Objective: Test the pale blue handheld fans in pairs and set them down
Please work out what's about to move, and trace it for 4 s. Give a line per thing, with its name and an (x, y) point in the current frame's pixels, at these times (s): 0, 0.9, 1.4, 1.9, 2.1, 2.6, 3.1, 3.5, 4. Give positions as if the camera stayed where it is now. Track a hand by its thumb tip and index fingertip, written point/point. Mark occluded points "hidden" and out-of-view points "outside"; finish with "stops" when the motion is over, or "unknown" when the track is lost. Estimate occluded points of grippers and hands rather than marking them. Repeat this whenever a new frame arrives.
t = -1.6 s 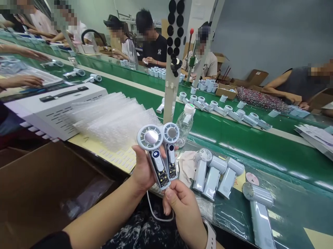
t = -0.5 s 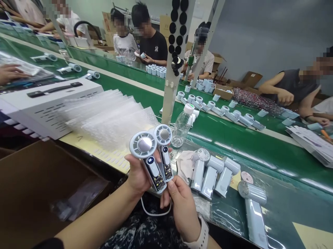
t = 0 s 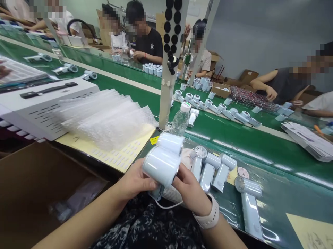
pale blue handheld fan: (159, 172) (169, 169) (167, 169) (161, 165) (162, 167) (166, 170) (164, 170) (165, 175) (171, 179)
pale blue handheld fan: (171, 147) (197, 171) (196, 171) (191, 173) (190, 173) (194, 175) (194, 176) (193, 179) (192, 186)
left hand: (160, 178)/(165, 163) (177, 185)/(176, 176) (173, 185)/(174, 172) (168, 172)/(168, 164) (170, 175)/(167, 169) (175, 177)/(171, 171) (172, 176)/(168, 167) (167, 171)/(166, 166) (170, 174)/(168, 168)
right hand: (170, 175)/(166, 159) (196, 183)/(190, 174) (191, 183)/(190, 172) (189, 177)/(185, 175) (189, 178)/(183, 174) (196, 177)/(186, 179) (194, 177)/(187, 173) (201, 172)/(185, 175) (199, 175)/(186, 173)

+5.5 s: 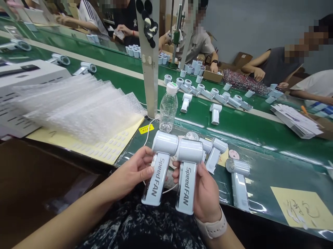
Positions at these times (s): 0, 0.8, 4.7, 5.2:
pale blue handheld fan: (160, 166) (183, 165) (298, 172) (296, 179)
pale blue handheld fan: (188, 173) (220, 189) (327, 196) (321, 195)
pale blue handheld fan: (215, 113) (215, 113) (215, 113) (277, 116)
left hand: (158, 168)/(160, 158) (175, 177)/(182, 159) unknown
right hand: (198, 160)/(186, 157) (194, 193)/(200, 167) (291, 176)/(307, 170) (237, 131)/(240, 129)

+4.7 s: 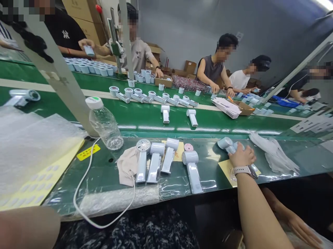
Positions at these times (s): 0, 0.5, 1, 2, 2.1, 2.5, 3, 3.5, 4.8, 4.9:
pale blue handheld fan: (192, 117) (192, 119) (176, 115) (93, 171) (81, 173) (40, 170) (58, 165) (65, 171) (48, 166) (81, 175)
pale blue handheld fan: (165, 113) (165, 113) (165, 114) (44, 197) (24, 199) outside outside outside hidden outside
white charging cable: (96, 225) (96, 225) (96, 225) (96, 225) (96, 225) (96, 225) outside outside (101, 232) (101, 232)
right hand: (229, 152)/(236, 144) (189, 129)/(191, 126) (162, 121)/(167, 120) (119, 198)/(129, 165) (130, 177)/(130, 168) (127, 181)/(124, 183) (78, 223)/(85, 232) (79, 224)/(90, 236) (69, 201)/(75, 176) (74, 213)/(89, 178)

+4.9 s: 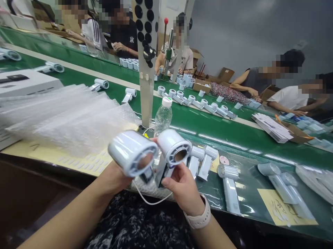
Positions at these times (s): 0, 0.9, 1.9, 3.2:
pale blue handheld fan: (171, 154) (186, 166) (186, 169) (188, 172)
pale blue handheld fan: (135, 158) (160, 155) (160, 159) (163, 169)
left hand: (142, 159)/(150, 151) (163, 173)/(170, 153) (166, 168)/(168, 160) (172, 181)/(172, 169)
right hand: (159, 181)/(162, 157) (182, 179)/(179, 164) (185, 172)/(178, 168) (195, 167)/(184, 165)

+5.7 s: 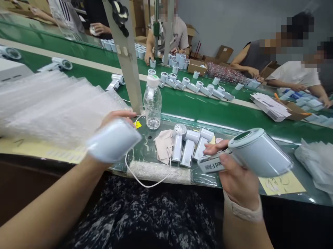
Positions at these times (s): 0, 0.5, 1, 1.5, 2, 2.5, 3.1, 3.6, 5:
pale blue handheld fan: (245, 156) (269, 176) (203, 161) (286, 152) (305, 150) hidden hidden hidden hidden
pale blue handheld fan: (114, 138) (141, 145) (177, 155) (262, 147) (281, 153) stops
pale blue handheld fan: (178, 142) (178, 142) (178, 142) (178, 137) (175, 133) (168, 136) (163, 134) (126, 125) (94, 133)
pale blue handheld fan: hidden hidden (159, 88) (159, 88) (159, 88) (161, 89) (175, 132) (145, 116) (125, 123)
white charging cable: (147, 187) (147, 187) (147, 187) (147, 187) (147, 187) (147, 187) (147, 187) (147, 187) (133, 195)
right hand: (225, 160)/(228, 152) (237, 176)/(229, 170) (188, 167)/(201, 137) (255, 152)/(279, 144) (196, 109)/(199, 104) (160, 92)/(162, 95) (181, 152)/(169, 147) (166, 153)/(165, 146) (137, 166)/(142, 176)

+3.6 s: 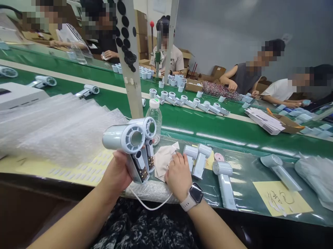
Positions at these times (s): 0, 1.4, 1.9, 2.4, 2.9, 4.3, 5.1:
pale blue handheld fan: (130, 149) (102, 158) (110, 157) (138, 172) (146, 162) (148, 162) (155, 172)
pale blue handheld fan: (147, 140) (130, 147) (135, 147) (165, 159) (181, 167) (179, 168) (177, 173)
white charging cable: (150, 209) (134, 221) (139, 223) (147, 209) stops
left hand: (117, 156)/(144, 151) (71, 150)/(118, 158) (76, 159)/(127, 156) (138, 170)/(146, 158) (155, 178)/(158, 162) (156, 171)/(155, 164) (154, 166)/(157, 160)
right hand: (166, 172)/(165, 165) (138, 188)/(142, 199) (146, 180)/(150, 194) (156, 185)/(155, 164) (174, 181)/(174, 166) (177, 172)/(170, 174) (184, 168)/(171, 168)

